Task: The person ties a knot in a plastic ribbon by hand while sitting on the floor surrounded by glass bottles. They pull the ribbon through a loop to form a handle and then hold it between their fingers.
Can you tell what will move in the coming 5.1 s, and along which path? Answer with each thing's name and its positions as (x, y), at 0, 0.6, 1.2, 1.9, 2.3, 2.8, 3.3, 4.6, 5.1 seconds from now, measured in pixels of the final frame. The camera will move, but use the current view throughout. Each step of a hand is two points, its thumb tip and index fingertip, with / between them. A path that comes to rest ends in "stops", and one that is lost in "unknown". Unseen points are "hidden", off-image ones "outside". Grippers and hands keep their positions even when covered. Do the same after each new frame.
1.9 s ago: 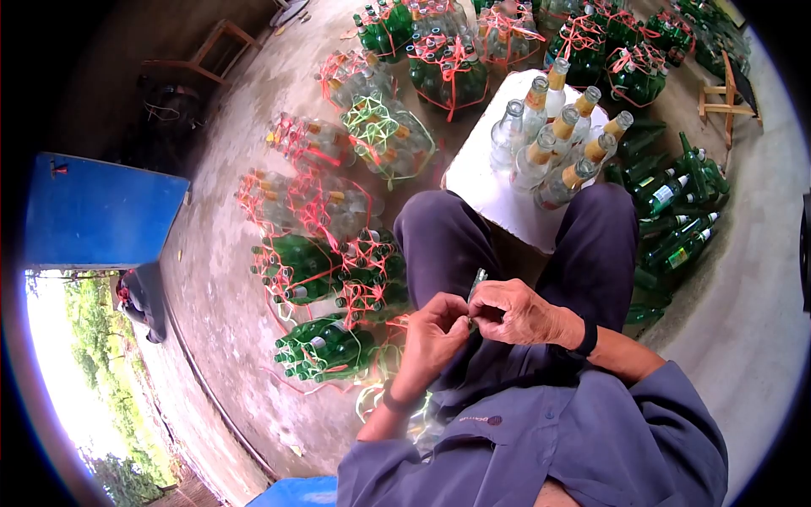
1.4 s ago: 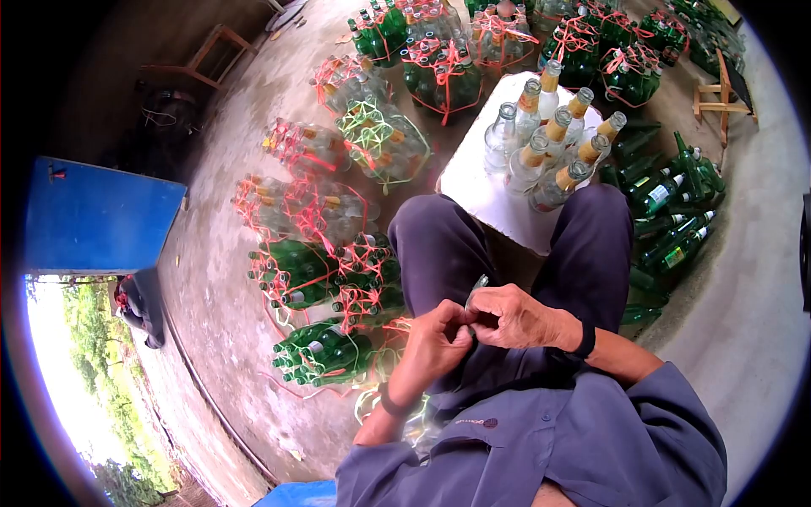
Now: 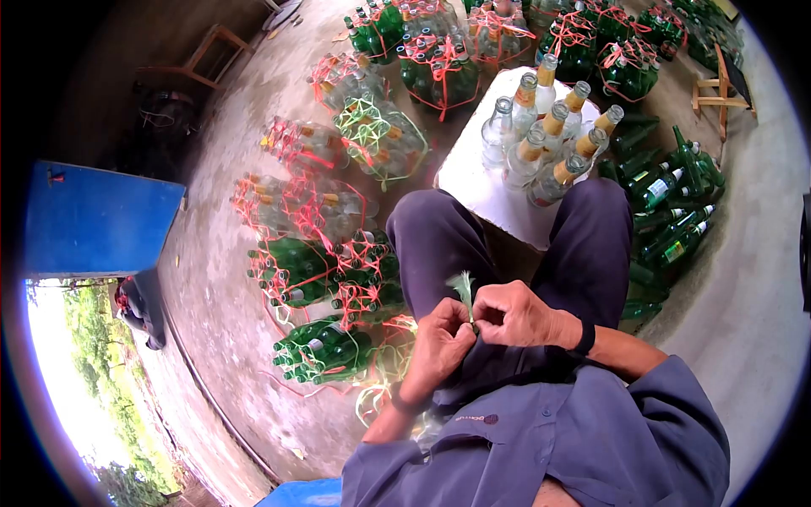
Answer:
right hand: (478, 320)/(481, 314) (476, 318)/(481, 311) (475, 318)/(481, 312) (473, 309)/(476, 309) (470, 315)/(474, 310) (473, 315)/(470, 306) (472, 310)/(469, 301) (476, 316)/(475, 310) (473, 323)/(473, 315)

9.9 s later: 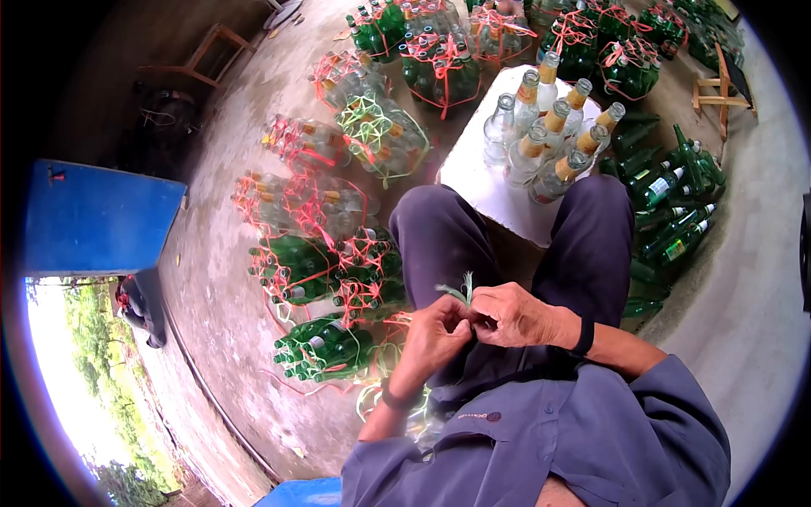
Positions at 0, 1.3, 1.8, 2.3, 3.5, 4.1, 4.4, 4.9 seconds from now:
light green plastic ribbon: (466, 300) (453, 301) (456, 301) (435, 306) (386, 253) (484, 284) stops
left hand: (466, 319)/(467, 314) (454, 321)/(452, 319) (456, 320)/(450, 312) (429, 336)/(411, 322) (320, 306)/(343, 319) (448, 307)/(442, 288) (491, 293)/(491, 275) (486, 290)/(481, 276)
right hand: (476, 323)/(483, 313) (462, 322)/(469, 314) (465, 304)/(470, 299) (456, 297)/(461, 294) (494, 249)/(498, 249) (524, 272)/(530, 265) (514, 280)/(516, 273) (499, 286)/(500, 277)

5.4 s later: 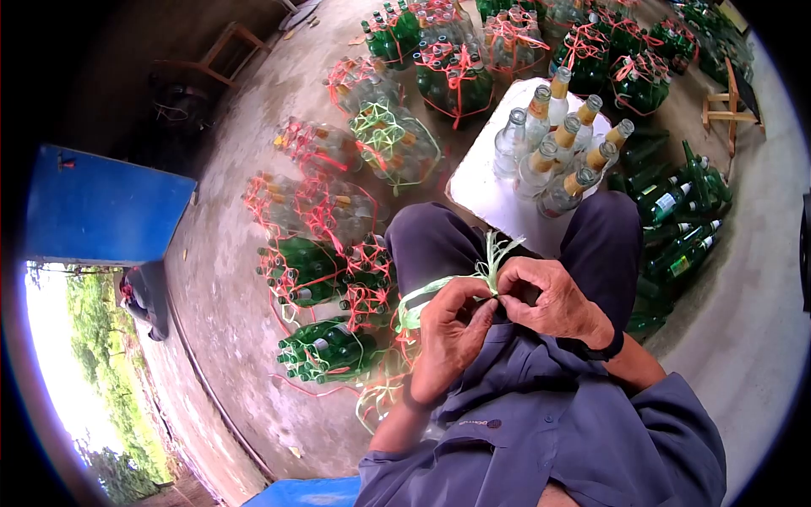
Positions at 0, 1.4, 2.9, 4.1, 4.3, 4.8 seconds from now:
left hand: (493, 301)/(487, 294) (483, 299)/(484, 296) (476, 302)/(475, 297) stops
right hand: (506, 296)/(507, 288) (493, 303)/(495, 294) (490, 300)/(490, 292) (489, 306)/(494, 300) (492, 303)/(493, 296) (496, 304)/(493, 297)

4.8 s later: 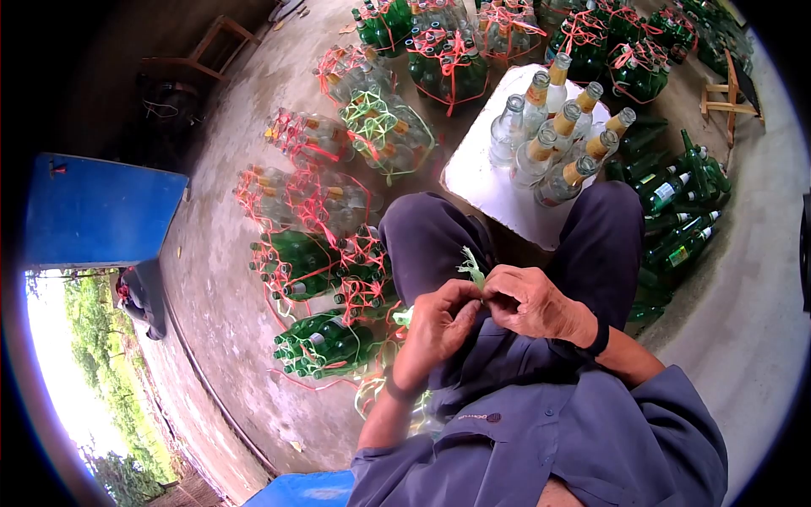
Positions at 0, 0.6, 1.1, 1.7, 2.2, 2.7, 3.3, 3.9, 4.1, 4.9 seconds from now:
left hand: (475, 302)/(479, 292) (469, 294)/(465, 287) (478, 297)/(471, 293) (475, 295)/(474, 292) (473, 301)/(473, 297) (474, 301)/(471, 299) (478, 302)/(476, 300) (470, 300)/(467, 296) (471, 301)/(468, 298) (470, 306)/(467, 305)
right hand: (494, 300)/(491, 292) (488, 300)/(494, 294) (483, 298)/(485, 298) (482, 301)/(486, 305) (483, 303)/(489, 304) (483, 303)/(488, 302) (486, 298)/(491, 296) (483, 300)/(488, 298) (483, 304)/(488, 301) (479, 307)/(486, 304)

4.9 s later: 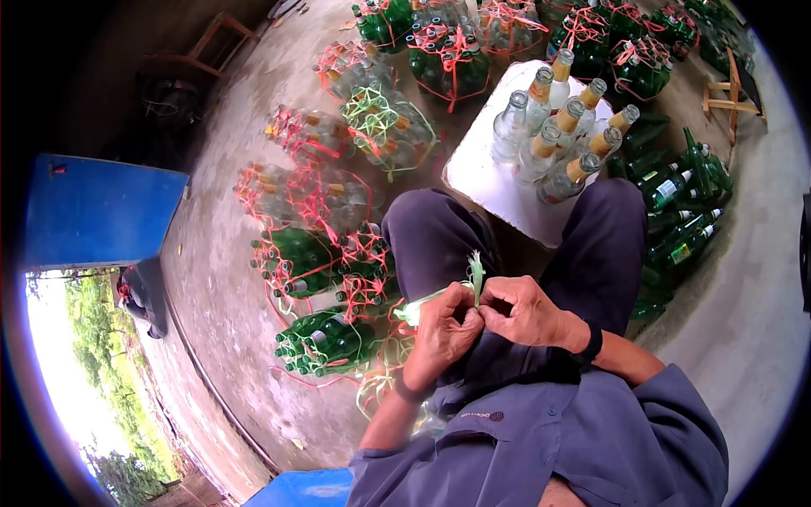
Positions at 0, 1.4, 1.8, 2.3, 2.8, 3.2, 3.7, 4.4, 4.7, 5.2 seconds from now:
right hand: (482, 305)/(489, 302) (483, 302)/(489, 301) (484, 304)/(489, 302) (487, 296)/(492, 293) (484, 301)/(490, 294) (485, 300)/(488, 294) (488, 287)/(490, 283) (486, 298)/(485, 291) (484, 301)/(489, 292) (487, 298)/(493, 290)

